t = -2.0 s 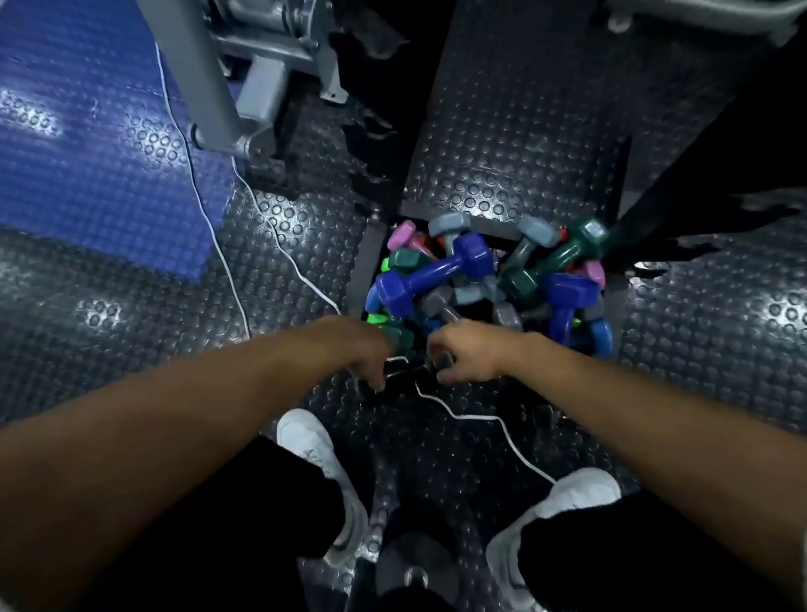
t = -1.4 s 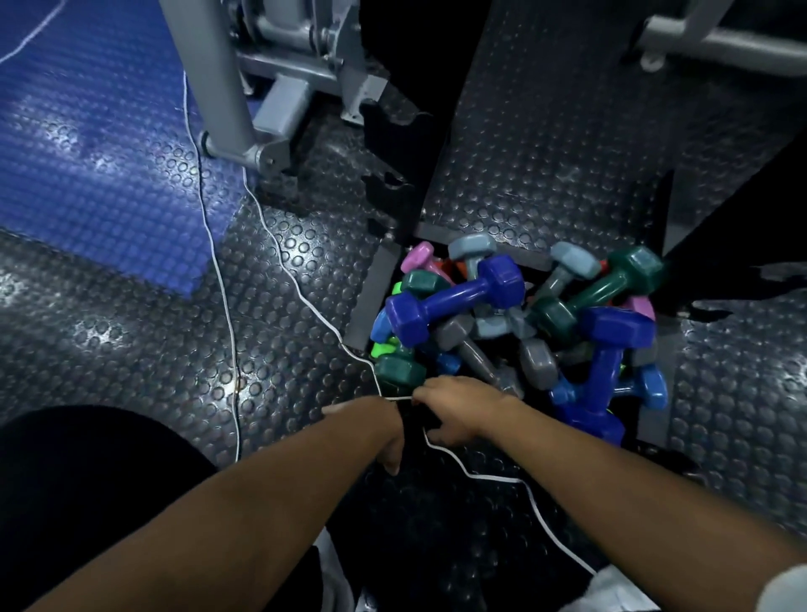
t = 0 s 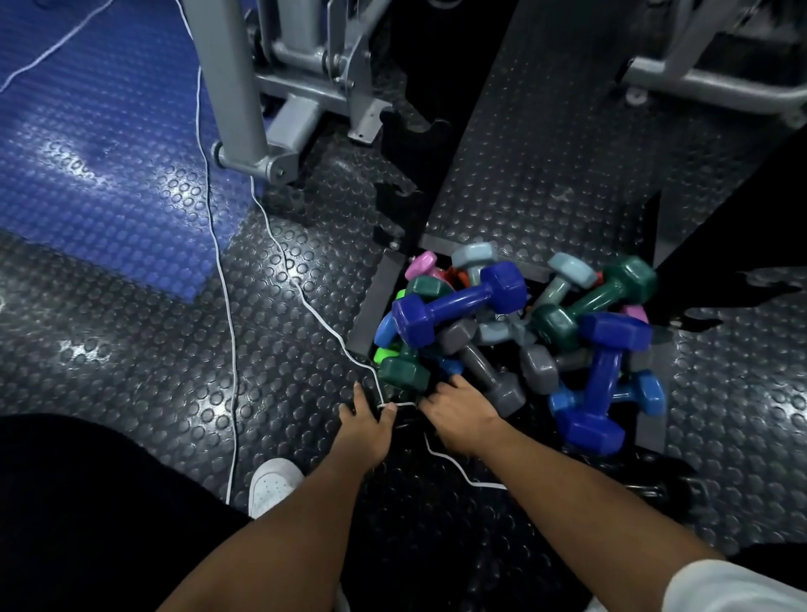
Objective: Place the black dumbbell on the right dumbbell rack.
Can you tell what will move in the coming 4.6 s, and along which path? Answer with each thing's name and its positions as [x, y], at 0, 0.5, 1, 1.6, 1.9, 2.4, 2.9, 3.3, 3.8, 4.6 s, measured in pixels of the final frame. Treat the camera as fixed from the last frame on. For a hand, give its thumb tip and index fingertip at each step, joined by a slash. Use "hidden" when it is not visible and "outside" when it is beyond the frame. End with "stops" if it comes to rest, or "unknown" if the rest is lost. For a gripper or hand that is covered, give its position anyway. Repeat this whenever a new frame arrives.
black dumbbell: [407, 423] [419, 442] [567, 459] outside outside outside [754, 294] [745, 308] [744, 305] [727, 301]
left hand: [392, 403]/[355, 383] [391, 404]/[361, 402] [512, 384]/[495, 401] [731, 304]/[694, 314] [773, 295]/[713, 265] [780, 261]/[757, 236] [776, 260]/[753, 249] [787, 270]/[752, 240] [760, 282]/[740, 241] [743, 309]/[709, 260]
right hand: [443, 422]/[432, 405] [443, 455]/[446, 437] [593, 482]/[625, 472] [800, 470]/[801, 482] outside [771, 325]/[782, 338] [751, 294]/[740, 318] [755, 301]/[723, 299] [757, 299]/[729, 293] [743, 300]/[701, 316]

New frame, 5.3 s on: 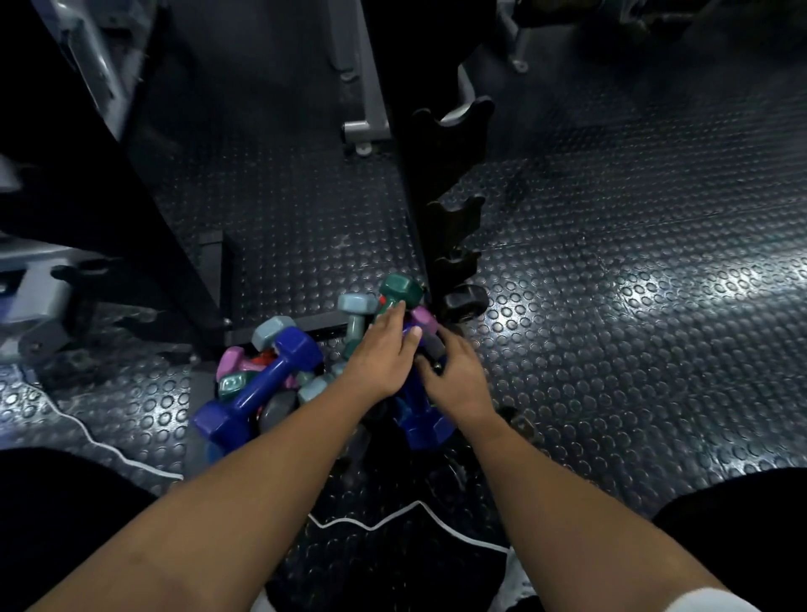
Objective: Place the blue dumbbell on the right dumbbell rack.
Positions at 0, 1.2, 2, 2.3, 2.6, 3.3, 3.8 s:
large blue dumbbell: [415, 394] [410, 376] [472, 337] [509, 291] [496, 243] [454, 251] [455, 243]
left hand: [417, 327]/[399, 301] [417, 324]/[398, 298] [430, 257]/[422, 244] [437, 243]/[424, 218] [434, 249]/[420, 217] [429, 254]/[414, 217] [422, 261]/[416, 223]
right hand: [419, 357]/[440, 327] [401, 435]/[418, 357] [444, 368]/[455, 345] [479, 320]/[493, 297] [472, 272]/[486, 250] [433, 265]/[449, 242] [434, 268]/[453, 242]

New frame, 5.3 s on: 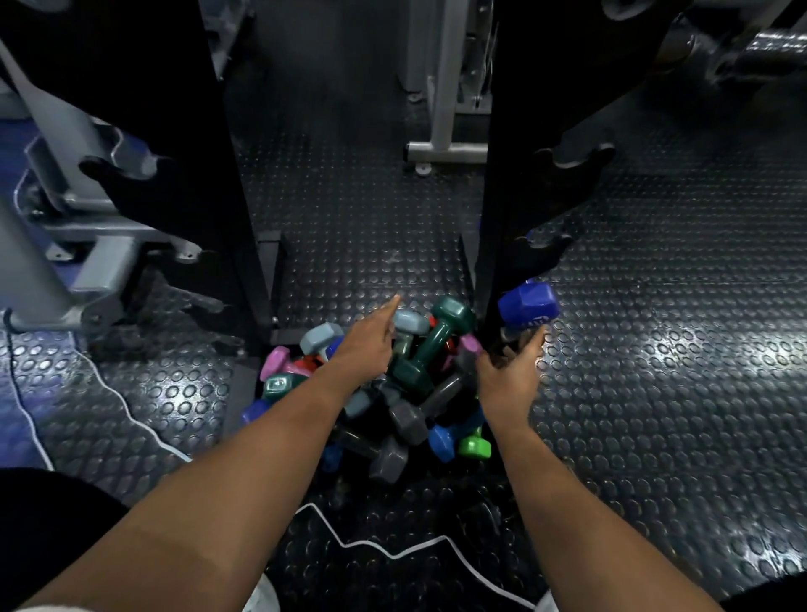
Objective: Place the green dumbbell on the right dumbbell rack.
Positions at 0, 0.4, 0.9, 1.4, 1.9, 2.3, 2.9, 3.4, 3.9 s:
dark green dumbbell: [432, 344] [432, 344] [433, 338] [444, 337] [447, 335] [450, 346] [470, 335] [532, 346] [605, 246]
left hand: [394, 321]/[401, 289] [393, 331]/[398, 302] [409, 325]/[407, 301] [429, 308]/[421, 300] [422, 288]/[416, 289] [431, 291]/[425, 291] [455, 250]/[467, 257] [496, 202]/[488, 179] [503, 177]/[501, 184]
right hand: [474, 346]/[541, 323] [407, 374]/[449, 337] [389, 381]/[451, 341] [414, 372]/[428, 334] [427, 341]/[434, 337] [437, 350]/[436, 345] [449, 370]/[467, 331] [479, 370]/[518, 318] [553, 277]/[602, 229]

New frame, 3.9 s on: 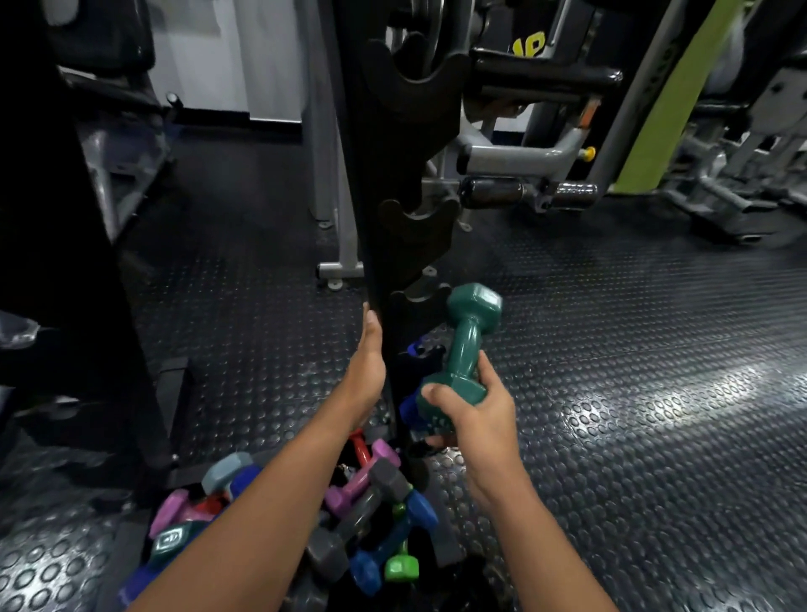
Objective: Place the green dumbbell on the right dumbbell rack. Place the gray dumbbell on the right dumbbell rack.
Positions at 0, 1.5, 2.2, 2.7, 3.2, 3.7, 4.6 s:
dark green dumbbell: [462, 357] [422, 350] [428, 360] stops
gray dumbbell: [359, 514] [359, 514] [359, 514] [354, 510] [354, 509] [366, 520] [457, 456]
left hand: [376, 309]/[385, 307] [381, 319]/[388, 322] [356, 528]/[331, 490] [356, 568]/[333, 503] [340, 573]/[331, 530] [369, 601]/[349, 556] [460, 535]/[432, 495]
right hand: [422, 390]/[448, 349] [394, 375]/[409, 334] [410, 476]/[445, 466] [358, 486]/[398, 479] [365, 477]/[396, 473] [367, 480]/[396, 472] [457, 387]/[484, 390]

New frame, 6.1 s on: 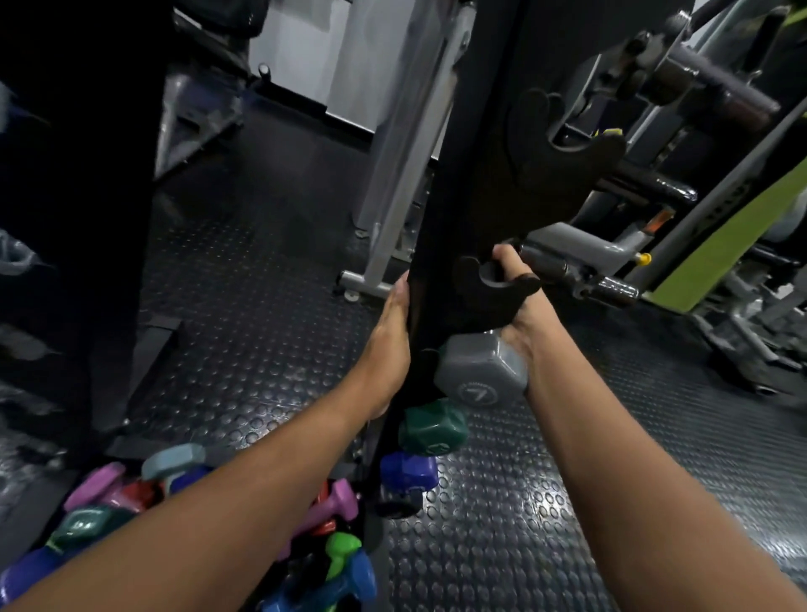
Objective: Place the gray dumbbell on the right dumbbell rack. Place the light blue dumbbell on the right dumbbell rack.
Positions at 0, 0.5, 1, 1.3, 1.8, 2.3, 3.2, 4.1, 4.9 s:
gray dumbbell: [485, 353] [477, 357] [467, 361] [468, 364] [465, 368] stops
light blue dumbbell: [267, 497] [267, 497] [267, 497] [267, 497] [267, 497] [267, 497] [267, 497] [268, 497] [284, 502]

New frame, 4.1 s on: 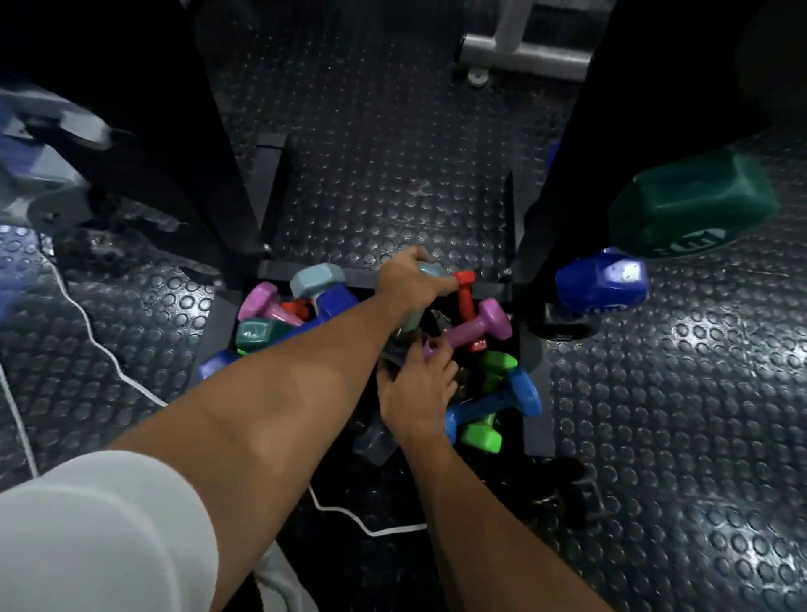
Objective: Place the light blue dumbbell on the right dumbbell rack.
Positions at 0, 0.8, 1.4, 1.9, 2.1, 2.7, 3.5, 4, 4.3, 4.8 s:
light blue dumbbell: [414, 315] [436, 319] [537, 352] outside hidden hidden hidden hidden hidden hidden
left hand: [456, 284]/[435, 266] [494, 267]/[469, 250] [628, 224]/[585, 242] unknown
right hand: [381, 363]/[419, 337] [407, 333]/[428, 320] [497, 365]/[512, 369] [694, 380]/[715, 366] unknown

